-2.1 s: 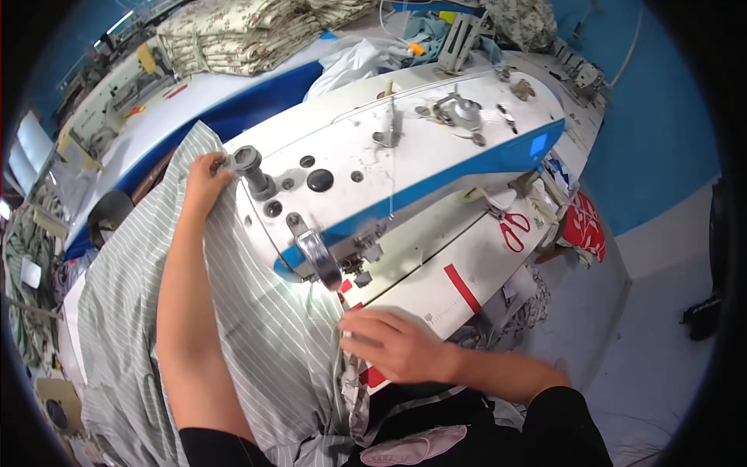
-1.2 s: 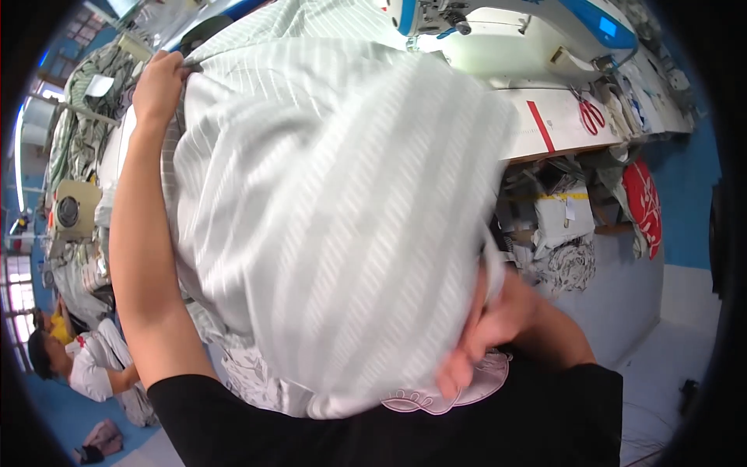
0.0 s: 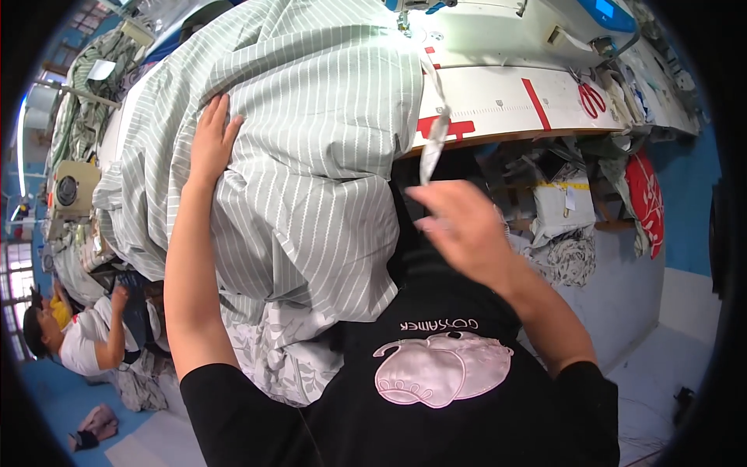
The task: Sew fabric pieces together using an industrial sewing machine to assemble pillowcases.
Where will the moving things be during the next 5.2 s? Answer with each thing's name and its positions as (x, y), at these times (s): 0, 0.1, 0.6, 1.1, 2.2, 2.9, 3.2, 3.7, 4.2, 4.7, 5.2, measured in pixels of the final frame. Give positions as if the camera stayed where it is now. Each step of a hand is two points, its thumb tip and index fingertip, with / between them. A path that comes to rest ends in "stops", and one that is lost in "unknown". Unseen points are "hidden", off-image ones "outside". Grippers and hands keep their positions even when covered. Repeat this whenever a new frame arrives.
grey-green striped fabric: (274, 158) (275, 157) (288, 166) (303, 160) (306, 148) (343, 127) (301, 112) (280, 146) stops
long narrow fabric strip: (430, 161) (426, 167) (426, 167) (426, 167) (370, 234) (416, 287) (351, 276) (451, 265) (414, 252) (364, 261) (449, 254)
white leaf-print fabric: (280, 356) (280, 356) (280, 356) (280, 356) hidden hidden (410, 178) (422, 183) (431, 187) stops
left hand: (240, 119)/(225, 97) (240, 119)/(226, 97) (234, 122)/(226, 98) (230, 131)/(226, 106) (377, 257)/(393, 253) (387, 250)/(378, 228) (293, 228)/(286, 215) (444, 294)/(460, 306) (417, 287)/(421, 283) (339, 282)/(364, 286) (426, 325)/(435, 319)
right hand: (428, 218)/(422, 189) (358, 239)/(344, 223) (397, 214)/(393, 201) (461, 268)/(449, 251) (442, 205)/(441, 189) (414, 238)/(412, 231) (429, 239)/(430, 247) (456, 247)/(442, 254) (467, 238)/(442, 253) stops

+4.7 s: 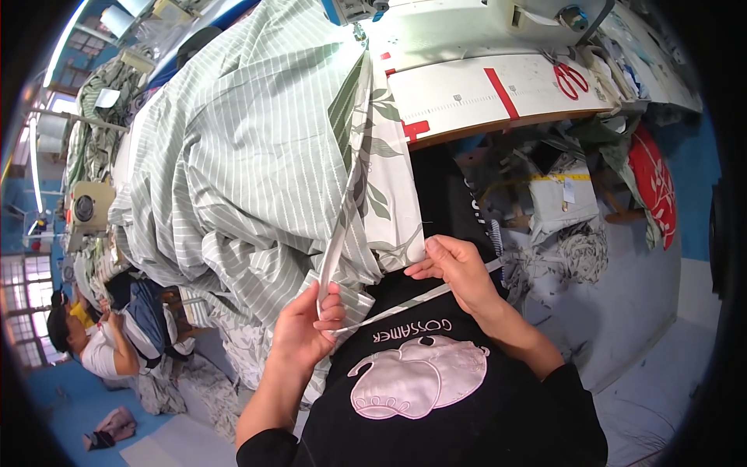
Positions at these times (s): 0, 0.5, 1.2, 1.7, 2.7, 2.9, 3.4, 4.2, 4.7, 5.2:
grey-green striped fabric: (239, 169) (239, 169) (239, 169) (239, 169) (241, 149) (240, 153) (241, 152) (255, 116) (268, 109) (249, 116)
long narrow fabric strip: (330, 263) (394, 253) (412, 219) (406, 213) (393, 176) (386, 179) (394, 175) (393, 146) (398, 222) (390, 201)
left hand: (313, 283)/(336, 286) (379, 323)/(385, 317) (424, 298)/(427, 286) (415, 279)/(420, 267) (366, 212)/(344, 191) (347, 233)/(331, 211) (334, 200)/(327, 194) (354, 205)/(359, 195) (387, 210)/(391, 202) (348, 40)/(341, 27)
right hand: (430, 241)/(411, 255) (432, 243)/(414, 256) (420, 266)/(415, 269) (442, 242)/(431, 231) (417, 159)/(404, 150) (417, 158)/(405, 149) (418, 157)/(407, 150) (417, 163)/(410, 155) stops

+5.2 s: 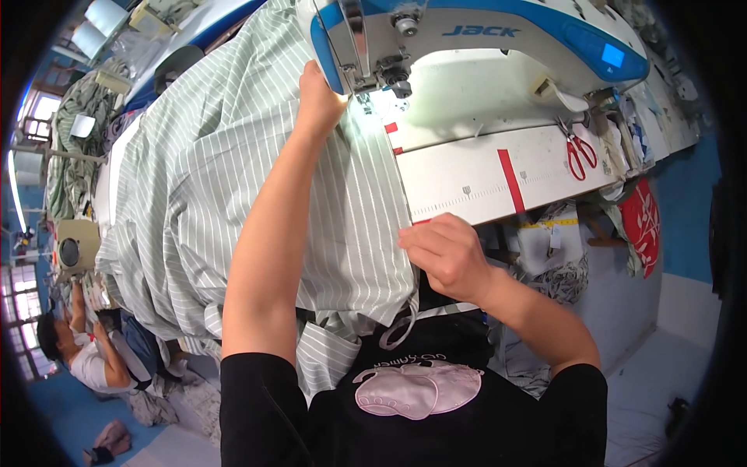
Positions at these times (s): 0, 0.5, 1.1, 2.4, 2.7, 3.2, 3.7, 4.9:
grey-green striped fabric: (245, 198) (247, 172) (266, 157) (248, 246) (224, 280) (270, 300) (263, 243) (281, 215)
long narrow fabric strip: (403, 327) (394, 257) (372, 183) (387, 298) (387, 298) (387, 298) (387, 298) (447, 230)
left hand: (351, 84)/(344, 66) (337, 71)/(338, 65) (344, 28)/(326, 18) (242, 256)/(222, 234) (287, 338)/(285, 325) (153, 436)/(150, 432) (244, 244)/(221, 218) (208, 177)/(199, 160)
right hand: (425, 253)/(415, 250) (429, 250)/(422, 248) (413, 186)/(407, 184) (327, 302)/(314, 285) (321, 246)/(302, 245) (415, 215)/(381, 212) (345, 315)/(335, 325) (441, 261)/(445, 237)

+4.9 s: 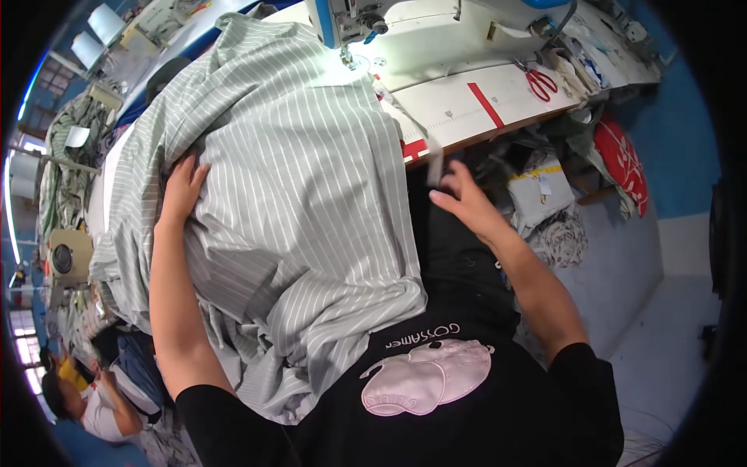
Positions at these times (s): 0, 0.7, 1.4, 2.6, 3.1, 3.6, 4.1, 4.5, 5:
grey-green striped fabric: (274, 198) (268, 197) (260, 208) (254, 201) (254, 201) (254, 201) (254, 201) (251, 202) (272, 179)
long narrow fabric strip: (435, 166) (324, 238) (382, 241) (275, 246) (411, 247) (409, 231) (418, 224) stops
white leaf-print fabric: hidden hidden (399, 211) (384, 200) (399, 202) (392, 198) (398, 199) (387, 207) (389, 205)
left hand: (202, 165)/(193, 153) (341, 266)/(352, 254) (387, 272)/(373, 249) (266, 265)/(272, 263) (413, 311)/(419, 300) (432, 293)/(440, 283) (432, 288)/(431, 278) (351, 257)/(338, 242) (345, 269)/(351, 261)
right hand: (437, 195)/(436, 174) (415, 218)/(411, 202) (393, 254)/(387, 244) (428, 261)/(430, 262) (433, 283)/(427, 284) (444, 287)/(438, 282) (436, 245)/(431, 244) stops

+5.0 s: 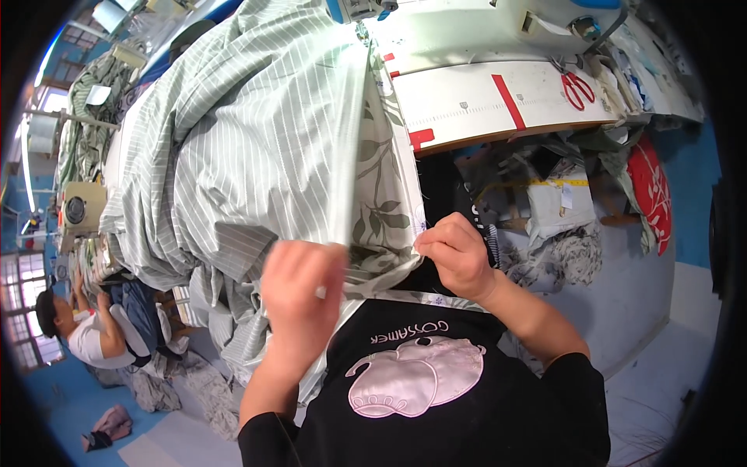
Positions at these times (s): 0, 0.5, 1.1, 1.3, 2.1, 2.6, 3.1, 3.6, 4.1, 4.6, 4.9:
grey-green striped fabric: (245, 163) (267, 150) (255, 125) (250, 111) (259, 86) (265, 90) (266, 96) (268, 163) (242, 176) (251, 183) (246, 202)
long narrow fabric strip: (419, 222) (422, 219) (429, 217) (432, 229) (408, 230) (412, 209) (374, 183) (443, 154) stops
white leaf-print fabric: (385, 193) hidden hidden hidden hidden hidden hidden hidden (205, 346) stops
left hand: (322, 256)/(327, 249) (409, 265)/(412, 260) (349, 40)/(342, 27) (349, 42)/(341, 31) outside outside outside (258, 60)/(244, 56) (170, 143)/(172, 143) (176, 111)/(175, 110) (229, 291)/(237, 257)
right hand: (429, 249)/(425, 247) (433, 256)/(429, 250) (439, 257)/(433, 251) (438, 263)/(435, 259) (423, 194)/(418, 189) (412, 146)/(403, 139) (411, 118)/(398, 109) (376, 232)/(370, 221) (307, 194)/(300, 195) (349, 323)/(352, 318) (371, 45)/(352, 32)

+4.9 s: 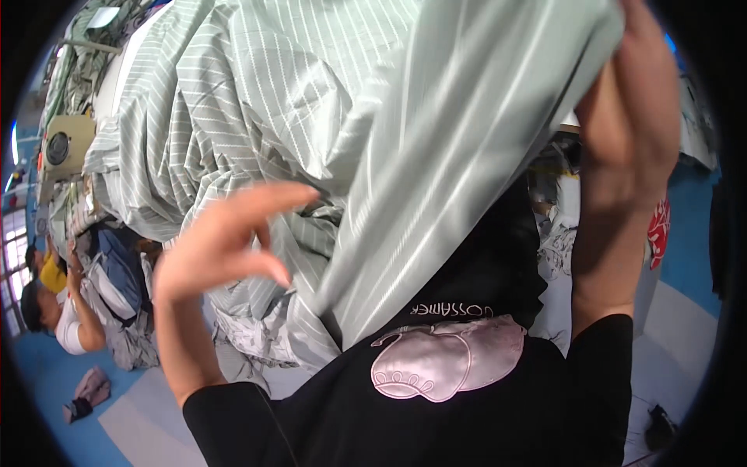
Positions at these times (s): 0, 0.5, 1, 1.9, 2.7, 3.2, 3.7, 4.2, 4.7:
grey-green striped fabric: (333, 128) (331, 93) (346, 96) (391, 81) (371, 96) (349, 94) (351, 88) (399, 83) (391, 111)
long narrow fabric strip: (544, 135) (544, 135) (544, 135) (380, 160) (301, 92) (262, 66) (277, 70) (331, 55) (469, 202)
white leaf-print fabric: (257, 333) (258, 298) (289, 311) hidden (308, 308) (316, 319) (322, 306) (305, 311) (477, 153)
left hand: (292, 247)/(303, 200) (42, 207)/(41, 203) (273, 77)/(264, 54) (463, 114)/(451, 110) (284, 116)/(261, 104) (218, 94)/(213, 87) (238, 97)/(241, 80) (295, 104)/(297, 88) (469, 248)/(472, 236)

